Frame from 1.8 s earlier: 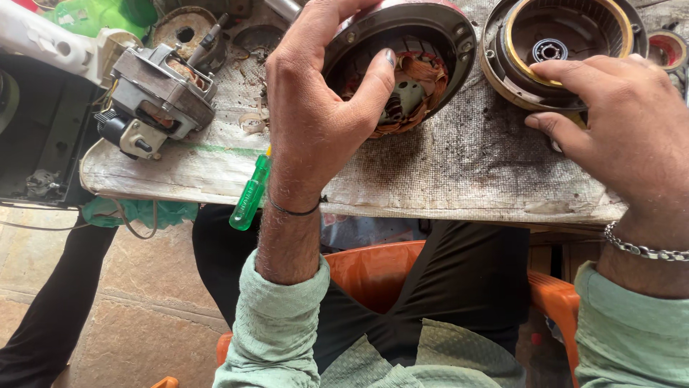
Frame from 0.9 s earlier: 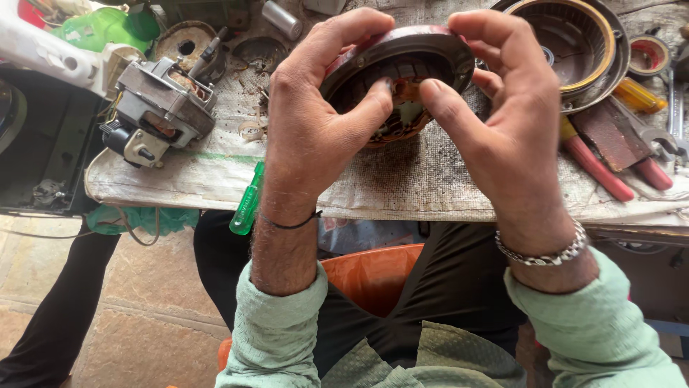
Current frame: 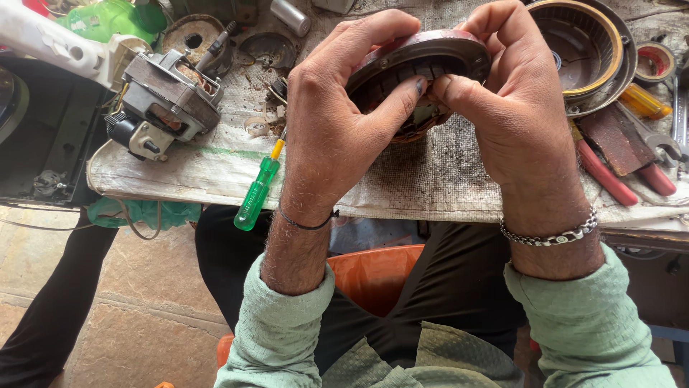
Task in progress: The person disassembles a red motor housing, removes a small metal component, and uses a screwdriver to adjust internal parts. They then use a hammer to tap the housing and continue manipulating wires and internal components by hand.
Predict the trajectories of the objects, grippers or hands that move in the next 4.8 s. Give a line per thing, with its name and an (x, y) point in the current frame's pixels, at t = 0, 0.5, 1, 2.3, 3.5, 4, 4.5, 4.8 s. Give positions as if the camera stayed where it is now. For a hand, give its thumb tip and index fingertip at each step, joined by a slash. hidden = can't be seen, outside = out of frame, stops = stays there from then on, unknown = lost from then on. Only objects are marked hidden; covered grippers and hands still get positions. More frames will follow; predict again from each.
red motor housing with copper stator: (415, 78) (413, 79) (408, 81) (403, 86) (402, 83) (404, 72) (410, 67) (399, 69)
left hand: (416, 81)/(410, 29) (408, 87)/(410, 28) (405, 91)/(402, 32) (393, 111)/(385, 49) (379, 106)/(384, 46) (406, 77)/(389, 27) (420, 68)/(393, 37) (410, 63)/(377, 26)
right hand: (444, 82)/(465, 35) (442, 83)/(466, 40) (435, 88)/(459, 40) (413, 99)/(442, 40) (410, 101)/(453, 38) (394, 139)/(428, 111) (402, 128)/(423, 118) (467, 118)/(472, 102)

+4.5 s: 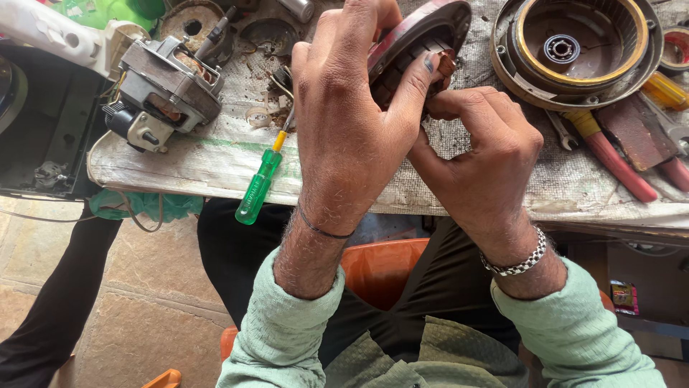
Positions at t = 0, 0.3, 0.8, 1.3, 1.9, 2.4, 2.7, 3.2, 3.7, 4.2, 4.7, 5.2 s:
red motor housing with copper stator: (420, 54) (408, 56) (410, 57) (413, 62) (394, 72) (376, 72) (363, 66) (342, 46) (294, 39) (292, 50) (335, 57) (448, 71)
small metal spring: hidden (465, 98) (615, 43) (599, 41) (562, 48) stops
left hand: (430, 54)/(402, 21) (420, 50)/(385, 9) (393, 38)/(378, 5) (392, 41)/(381, 5) (366, 27)/outside (326, 17)/(333, 2) (286, 7)/(295, 2) (242, 16)/(260, 5) (195, 27)/(221, 1) (186, 31)/(210, 5) (217, 21)/(236, 14) (420, 51)/(417, 36)
right hand: (409, 119)/(432, 109) (479, 109)/(485, 92) (620, 71)/(634, 47) (605, 70)/(618, 46) (593, 71)/(617, 40) (391, 177)/(386, 155) (399, 169)/(384, 146) (402, 154)/(406, 141) (391, 86)/(387, 68) (330, 113)/(325, 102) (407, 77)/(405, 60) (415, 151)/(472, 44)

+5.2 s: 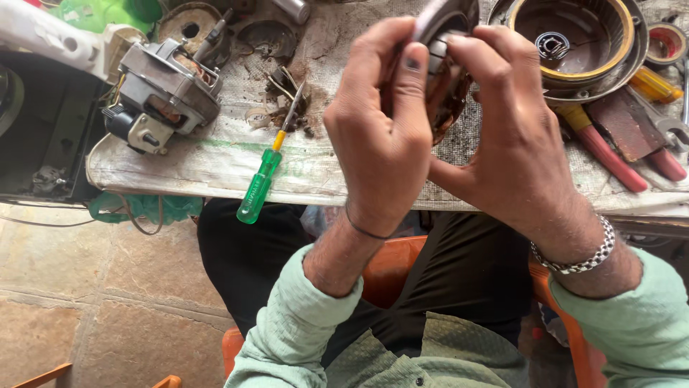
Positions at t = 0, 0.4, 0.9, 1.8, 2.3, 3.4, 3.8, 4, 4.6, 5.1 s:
red motor housing with copper stator: (444, 67) (461, 95) (471, 99) (461, 103) (460, 103) (456, 106) (447, 106) (437, 96) (437, 98) (439, 92)
left hand: (416, 47)/(412, 33) (454, 138)/(469, 63) (463, 190)/(486, 84) (463, 182)/(476, 80) (461, 182)/(479, 74) (455, 180)/(468, 71) (441, 174)/(453, 70) (421, 158)/(436, 61) (424, 153)/(435, 70) (445, 139)/(431, 72)
right hand: (413, 147)/(466, 40) (445, 168)/(499, 49) (451, 180)/(514, 56) (448, 182)/(500, 55) (442, 182)/(504, 62) (444, 183)/(512, 49) (444, 184)/(511, 47) (443, 184)/(504, 49) (441, 174)/(497, 46) (450, 161)/(503, 65)

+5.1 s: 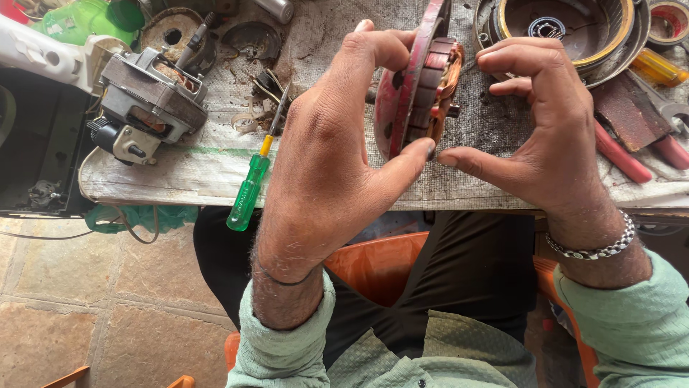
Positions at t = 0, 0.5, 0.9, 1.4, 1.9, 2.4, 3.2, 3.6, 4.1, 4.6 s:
red motor housing with copper stator: (418, 92) (409, 85) (426, 89) (423, 87) (430, 91) (441, 91) (424, 103) (404, 113) (402, 107) (425, 80)
left hand: (429, 140)/(405, 72) (430, 130)/(391, 67) (436, 142)/(408, 76) (432, 133)/(403, 80) (439, 143)/(420, 78) (452, 140)/(441, 75) (337, 131)/(357, 117) (319, 157)/(346, 141) (327, 160)/(344, 147) (382, 169)/(362, 149)
right hand: (440, 160)/(490, 57) (459, 108)/(481, 95) (478, 96)/(481, 86) (475, 118)/(496, 56) (435, 181)/(494, 52) (431, 181)/(499, 50) (468, 147)/(510, 65) (420, 198)/(451, 160) (421, 175)/(448, 149) (466, 126)/(502, 93)

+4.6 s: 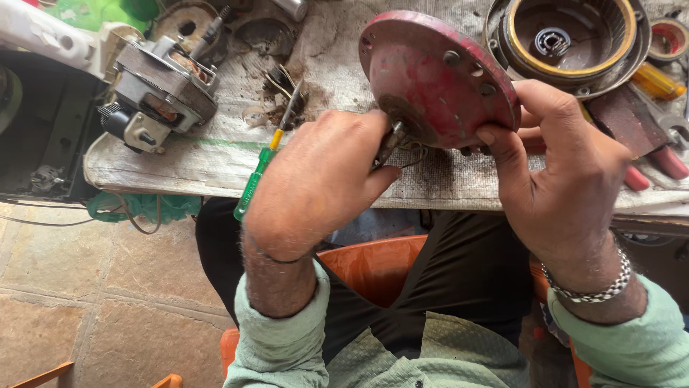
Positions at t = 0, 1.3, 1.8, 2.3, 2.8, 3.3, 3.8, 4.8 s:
red motor housing with copper stator: (439, 81) (433, 121) (430, 123) (439, 124) (438, 124) (437, 122) (436, 122) (415, 56)
left hand: (393, 166)/(373, 146) (432, 69)/(423, 61) (426, 140)/(427, 120) (444, 116)/(449, 55) (428, 82)/(448, 55) (441, 123)/(377, 19) (476, 129)/(390, 3) (452, 59)/(385, 11)
right hand: (478, 126)/(514, 96) (462, 138)/(473, 105) (456, 131)/(457, 108) (483, 93)/(502, 83) (463, 91)/(475, 67) (594, 72)/(595, 68) (559, 186)/(563, 182) (544, 213)/(559, 190)

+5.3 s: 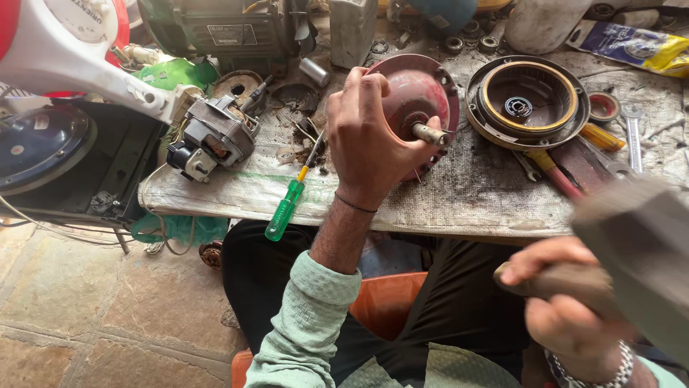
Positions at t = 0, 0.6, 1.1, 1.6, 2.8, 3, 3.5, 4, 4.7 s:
red motor housing with copper stator: (409, 111) (411, 112) (401, 105) (429, 114) (414, 111) (410, 109) (407, 110) (412, 136) (425, 157)
steel hammer with wooden handle: (635, 264) (505, 199) (628, 300) (528, 236) (536, 256) (473, 193) (539, 238) (647, 117) hidden
left hand: (432, 118)/(389, 92) (437, 118)/(396, 91) (422, 112)/(380, 85) (444, 127)/(403, 102) (431, 124)/(391, 97) (429, 125)/(392, 99) (425, 121)/(387, 96) (422, 130)/(384, 101) (430, 144)/(389, 99)
right hand: (526, 268)/(522, 251) (510, 261)/(508, 259) (518, 260)/(513, 241) (502, 269)/(501, 259) (491, 265)/(494, 243) (483, 252)/(485, 242) (494, 262)/(488, 250) (618, 188)/(649, 183) (538, 160)/(541, 140)

